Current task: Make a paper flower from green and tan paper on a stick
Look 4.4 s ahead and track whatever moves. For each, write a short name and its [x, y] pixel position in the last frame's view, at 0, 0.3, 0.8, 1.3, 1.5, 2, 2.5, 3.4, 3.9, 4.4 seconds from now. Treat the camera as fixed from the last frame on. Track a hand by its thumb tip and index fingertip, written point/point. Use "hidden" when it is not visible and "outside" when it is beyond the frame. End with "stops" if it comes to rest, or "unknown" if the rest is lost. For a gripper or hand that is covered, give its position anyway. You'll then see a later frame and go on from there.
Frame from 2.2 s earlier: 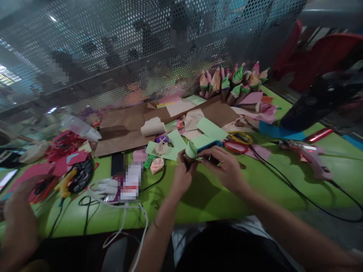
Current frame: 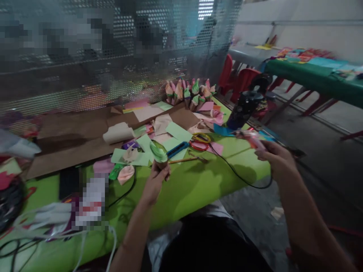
green paper swirl flower on brown cone: [159, 155] [163, 155] [165, 156] [167, 155] [167, 156] stops
pink hot glue gun: [240, 143] [238, 142] [198, 155] [190, 156] [190, 158] [189, 157] [196, 155] [192, 157] [194, 156] [189, 156]
left hand: [170, 166]/[167, 163] [172, 167]/[169, 163] [172, 167]/[169, 163] [174, 169]/[170, 159] [174, 169]/[171, 160] [174, 170]/[172, 160] [173, 172]/[173, 164] stops

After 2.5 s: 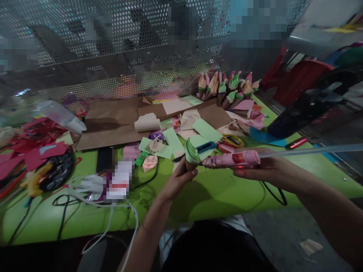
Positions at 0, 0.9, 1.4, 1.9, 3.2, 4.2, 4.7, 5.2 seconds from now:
pink hot glue gun: [235, 160] [231, 162] [235, 162] [228, 161] [270, 149] [291, 160] stops
right hand: [233, 175]/[224, 167] [228, 179]/[219, 168] [230, 178]/[218, 165] [225, 177]/[211, 163] [263, 158]/[255, 160] [225, 165]/[221, 166] [203, 163]/[200, 164] [201, 166]/[200, 168]

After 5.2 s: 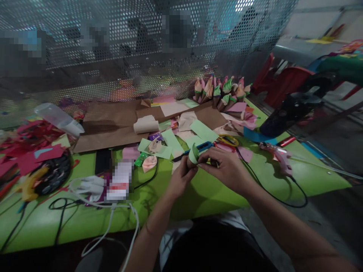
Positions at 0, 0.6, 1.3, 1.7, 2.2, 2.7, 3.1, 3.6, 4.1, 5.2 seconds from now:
right hand: [200, 164]/[199, 166] [198, 165]/[197, 166] [199, 165]/[196, 167] [200, 165]/[196, 164] [201, 164]/[197, 165] [200, 163]/[196, 163] [200, 163]/[196, 165] [199, 161]/[197, 166] [201, 156]/[198, 160] [199, 154]/[195, 155]

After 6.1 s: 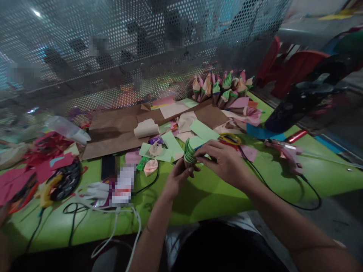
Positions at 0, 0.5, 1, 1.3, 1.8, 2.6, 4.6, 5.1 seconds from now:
green paper swirl flower on brown cone: [189, 154] [190, 154] [186, 153] [182, 151] [185, 150] [193, 158] [189, 168] [190, 169]
left hand: [195, 169]/[194, 164] [196, 169]/[193, 165] [193, 167]/[192, 163] [190, 165]/[191, 160] [189, 166]/[190, 159] [193, 170]/[188, 160] [188, 166]/[189, 162] [189, 169]/[191, 164]
right hand: [198, 156]/[194, 159] [198, 157]/[194, 160] [203, 151]/[200, 154] [204, 153]/[203, 157] [199, 157]/[196, 153] [203, 158]/[197, 148] [286, 158]/[280, 149] [285, 154]/[288, 154]

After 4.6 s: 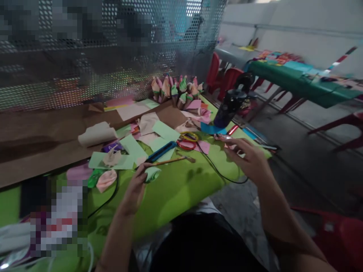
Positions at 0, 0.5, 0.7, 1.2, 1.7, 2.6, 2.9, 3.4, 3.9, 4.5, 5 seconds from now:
green paper swirl flower on brown cone: [150, 175] [152, 176] [156, 175] [158, 175] [160, 174] [160, 176] [160, 179] [160, 179] [161, 177] [162, 180] [160, 178]
pink hot glue gun: [230, 141] [230, 145] [229, 147] [193, 156] [181, 147] [171, 164] [170, 164] [169, 164] [178, 162] [160, 167] [170, 162]
left hand: [148, 173]/[151, 168] [150, 176]/[153, 170] [151, 177]/[155, 171] [152, 178]/[156, 172] [154, 177]/[159, 170] [154, 178]/[159, 174] [155, 179]/[161, 173] [155, 180]/[161, 172] [155, 178]/[160, 173] [158, 180]/[162, 173] [154, 179]/[160, 174]
right hand: [225, 150]/[222, 144] [226, 146]/[229, 146] [219, 153]/[217, 146] [202, 157]/[196, 161] [193, 157]/[191, 152] [181, 172]/[179, 166] [181, 173]/[178, 164] [180, 173]/[178, 166] [187, 169]/[179, 161] [174, 176]/[171, 169] [181, 169]/[178, 164]

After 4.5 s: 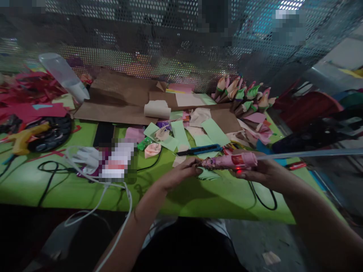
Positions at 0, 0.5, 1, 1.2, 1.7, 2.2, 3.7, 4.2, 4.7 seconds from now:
green paper swirl flower on brown cone: [206, 173] [204, 170] [204, 170] [205, 171] [200, 167] [199, 166] [206, 170] stops
pink hot glue gun: [232, 162] [244, 162] [241, 164] [238, 165] [289, 161] hidden [303, 183] stops
left hand: [203, 171]/[206, 166] [200, 168]/[204, 166] [199, 169]/[203, 164] [200, 169]/[205, 165] [199, 165]/[201, 163] [199, 174]/[201, 160] [214, 185]/[209, 168] stops
right hand: [230, 176]/[222, 168] [240, 174]/[231, 166] [237, 176]/[229, 165] [235, 176]/[229, 169] [285, 170]/[266, 169] unknown

